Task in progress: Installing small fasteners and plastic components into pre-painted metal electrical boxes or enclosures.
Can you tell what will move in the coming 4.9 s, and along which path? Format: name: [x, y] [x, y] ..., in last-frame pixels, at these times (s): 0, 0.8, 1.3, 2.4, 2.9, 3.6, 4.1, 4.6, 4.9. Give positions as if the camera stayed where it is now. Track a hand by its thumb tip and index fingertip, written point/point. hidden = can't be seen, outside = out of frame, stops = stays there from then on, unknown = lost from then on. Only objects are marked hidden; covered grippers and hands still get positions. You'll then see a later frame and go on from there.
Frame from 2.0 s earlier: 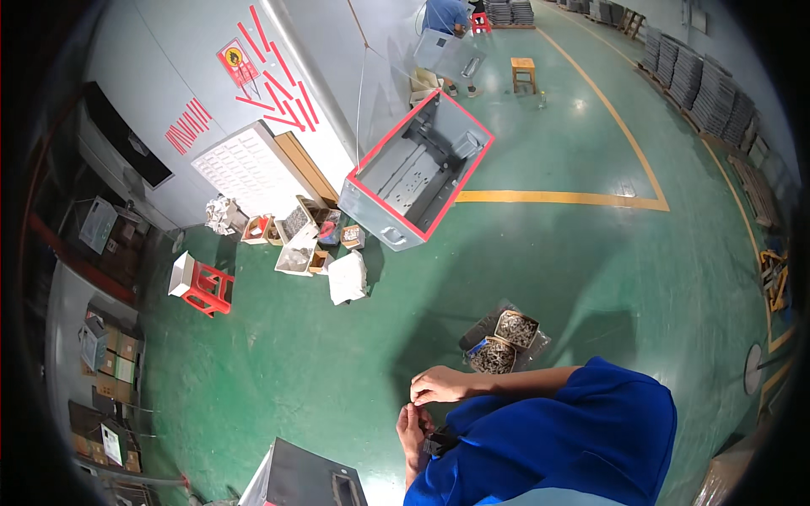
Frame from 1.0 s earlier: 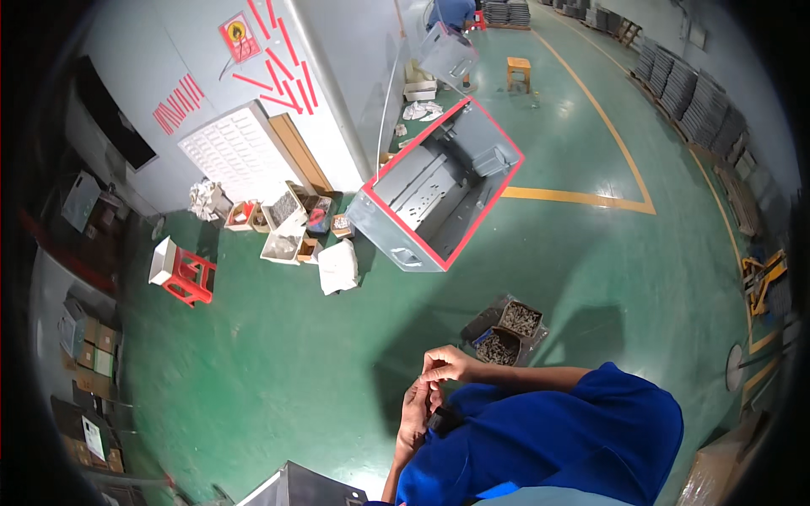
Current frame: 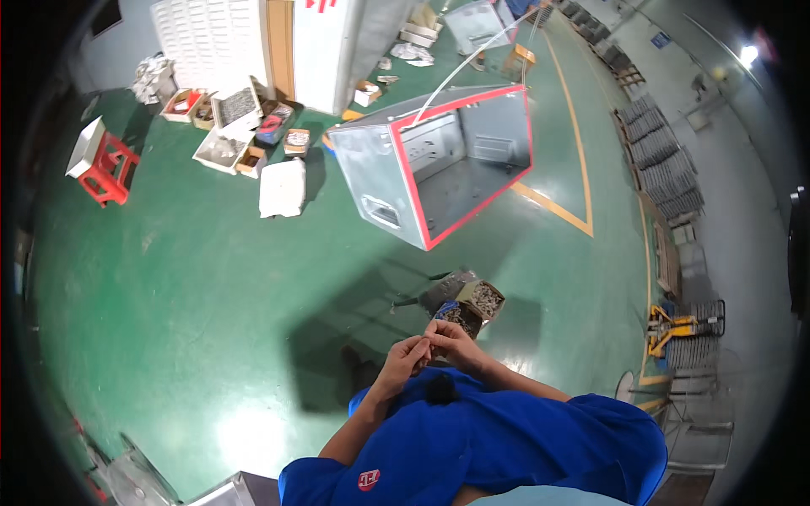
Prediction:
handful of small white plugs: [424, 352] [411, 360] [420, 371] [467, 378] [464, 374] [465, 379] [466, 378] [461, 378] [449, 397]
left hand: [425, 339]/[427, 355] [414, 345]/[414, 361] [427, 356]/[426, 372] [470, 361]/[470, 376] [461, 353]/[465, 368] [463, 358]/[468, 369] [466, 362]/[471, 371] [461, 361]/[463, 374] [446, 381]/[452, 393]
right hand: [430, 335]/[429, 340] [423, 345]/[421, 348] [429, 362]/[435, 360] [471, 374]/[476, 362] [469, 363]/[468, 353] [474, 365]/[472, 358] [469, 368]/[466, 362] [480, 374]/[477, 369] [456, 392]/[453, 388]

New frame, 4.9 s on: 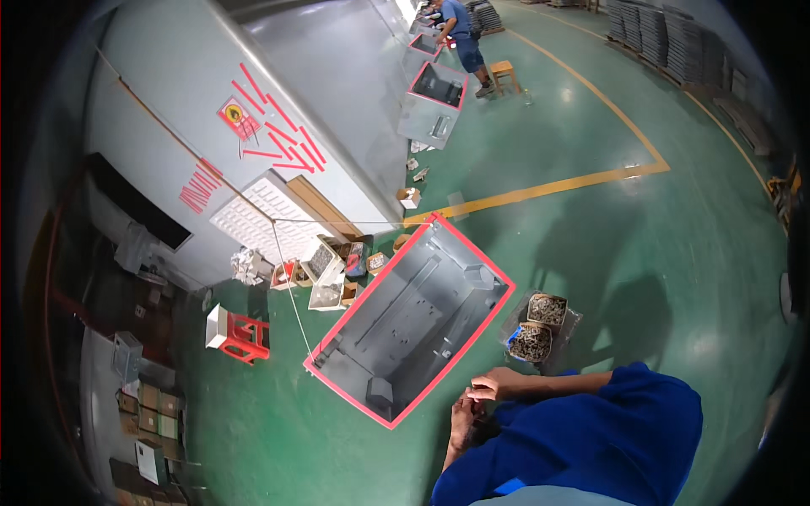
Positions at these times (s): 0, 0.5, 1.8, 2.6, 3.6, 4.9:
handful of small white plugs: [473, 405] [462, 429] [446, 449] [465, 442] hidden [473, 424]
left hand: [465, 391]/[475, 401] [451, 413]/[465, 422] [436, 437]/[448, 444] [460, 430]/[469, 430] [473, 437]/[477, 433] [461, 413]/[470, 408]
right hand: [469, 397]/[478, 396] [458, 416]/[466, 421] [438, 436]/[443, 435] [455, 431]/[463, 435] [478, 398]/[484, 394] [470, 419]/[470, 411]

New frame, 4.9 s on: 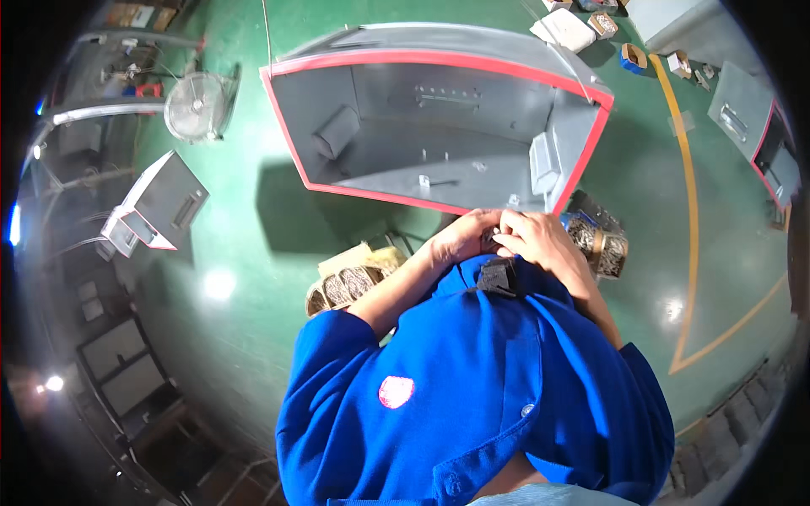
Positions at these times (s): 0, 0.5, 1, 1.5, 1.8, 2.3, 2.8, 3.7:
handful of small white plugs: [490, 237] [495, 226] [503, 207] [500, 186] [483, 193] [460, 202] [442, 210] [411, 215]
left hand: [502, 215]/[512, 226] [491, 199]/[520, 209] [488, 162]/[538, 160] [506, 147]/[548, 143] [491, 147]/[526, 143] [458, 179]/[488, 184] [453, 179]/[465, 190] [434, 197]/[431, 208]
right hand: [501, 238]/[510, 231] [529, 222]/[535, 220] [516, 224]/[521, 200] [512, 186]/[513, 177] [491, 191]/[491, 182] [446, 205]/[446, 195] [451, 216]/[459, 214] [438, 212]/[443, 205]

